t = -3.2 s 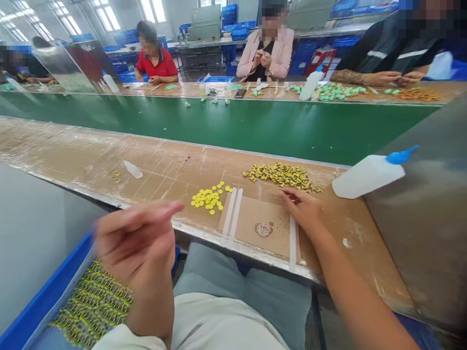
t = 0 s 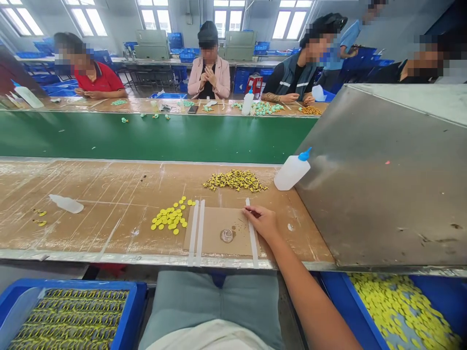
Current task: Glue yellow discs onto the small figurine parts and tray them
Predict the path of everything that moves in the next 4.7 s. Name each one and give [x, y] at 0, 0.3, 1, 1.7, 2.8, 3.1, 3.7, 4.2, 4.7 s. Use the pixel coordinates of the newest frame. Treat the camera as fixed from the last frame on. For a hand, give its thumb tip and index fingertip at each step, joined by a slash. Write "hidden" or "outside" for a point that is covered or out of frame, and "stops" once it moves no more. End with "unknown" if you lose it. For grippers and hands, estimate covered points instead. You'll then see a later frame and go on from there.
yellow disc: hidden outside [208, 263] [201, 236] [200, 236] [200, 236] [210, 251] stops
small black and yellow figurine part: [246, 208] [248, 208] [242, 215] [227, 229] [227, 229] [227, 229] [218, 245] [214, 250] [214, 250]
right hand: [245, 211]/[244, 209] [245, 211]/[244, 209] [243, 216]/[242, 214] [231, 228]/[228, 227] [233, 230]/[227, 227] [233, 228]/[229, 226] [225, 246]/[224, 241] [221, 252]/[218, 248] [221, 253]/[219, 249]

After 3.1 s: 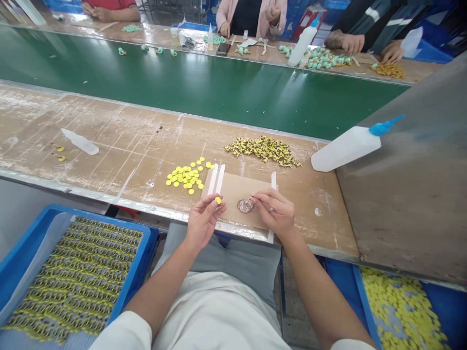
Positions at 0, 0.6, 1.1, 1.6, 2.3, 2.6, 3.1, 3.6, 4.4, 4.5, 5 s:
yellow disc: [218, 200] [232, 219] [231, 220] [231, 220] [231, 221] [230, 221] [230, 221] [233, 227] [235, 259] [235, 261] [234, 263]
small black and yellow figurine part: [250, 198] [245, 215] [239, 219] [239, 219] [236, 221] [237, 221] [234, 220] [237, 225] [239, 254] stops
left hand: [217, 203]/[216, 196] [228, 220]/[230, 212] [228, 221]/[230, 212] [228, 221]/[229, 212] [229, 221]/[228, 213] [229, 222]/[229, 213] [229, 223]/[229, 215] [233, 226]/[232, 219] [237, 262]/[227, 244] [237, 264]/[227, 245] [236, 266]/[226, 249]
right hand: [256, 199]/[252, 196] [253, 217]/[253, 212] [247, 223]/[245, 218] [246, 223]/[246, 219] [244, 224]/[244, 220] [244, 225]/[243, 221] [242, 223]/[241, 219] [240, 226]/[242, 222] [244, 255]/[245, 247] [244, 259]/[245, 249] [242, 262]/[243, 254]

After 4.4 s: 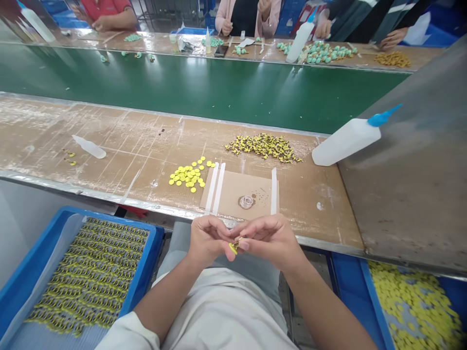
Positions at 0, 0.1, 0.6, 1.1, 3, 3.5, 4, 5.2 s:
left hand: [235, 252]/[226, 237] [235, 254]/[226, 237] [234, 255]/[225, 241] [242, 242]/[233, 218] outside unknown

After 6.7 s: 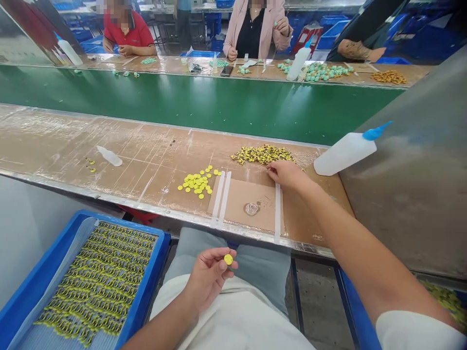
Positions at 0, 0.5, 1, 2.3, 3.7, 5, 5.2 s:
yellow disc: [228, 259] [226, 216] [225, 199] [223, 199] [236, 221] stops
small black and yellow figurine part: [268, 168] [263, 196] [254, 202] [254, 202] [242, 221] stops
left hand: [227, 263]/[225, 252] [226, 219]/[224, 212] [225, 201]/[223, 195] [223, 201]/[221, 195] [234, 224]/[233, 215] stops
right hand: [268, 172]/[267, 172] [267, 196]/[267, 194] [258, 202]/[257, 200] [258, 203]/[254, 199] [248, 224]/[247, 219] stops

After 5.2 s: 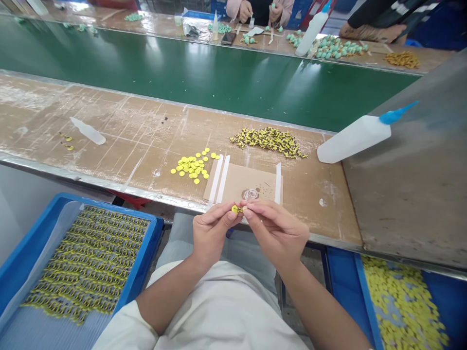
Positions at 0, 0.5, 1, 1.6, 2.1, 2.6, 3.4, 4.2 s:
yellow disc: [235, 209] [234, 210] [236, 211] [239, 217] [243, 247] [244, 246] [243, 243] [245, 228]
small black and yellow figurine part: [241, 209] [240, 210] [240, 211] [243, 214] [246, 240] [247, 240] [246, 238] [249, 225]
left hand: [235, 213]/[232, 203] [235, 215]/[233, 205] [236, 216]/[233, 206] [240, 220]/[238, 211] [248, 254]/[238, 236] [249, 255]/[240, 237] [247, 255]/[237, 234] [245, 232]/[235, 216]
right hand: [248, 214]/[248, 210] [246, 214]/[245, 211] [246, 214]/[246, 210] [247, 214]/[248, 211] [249, 241]/[250, 235] [252, 242]/[252, 238] [251, 240]/[251, 236] [256, 224]/[253, 221]

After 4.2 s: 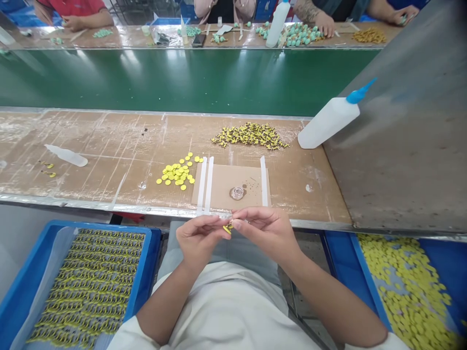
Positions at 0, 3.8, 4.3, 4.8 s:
left hand: [229, 232]/[216, 219] [63, 310]/[46, 310] unknown
right hand: [234, 224]/[234, 221] [247, 179]/[251, 177] [229, 147]/[231, 149] [228, 150]/[228, 146]

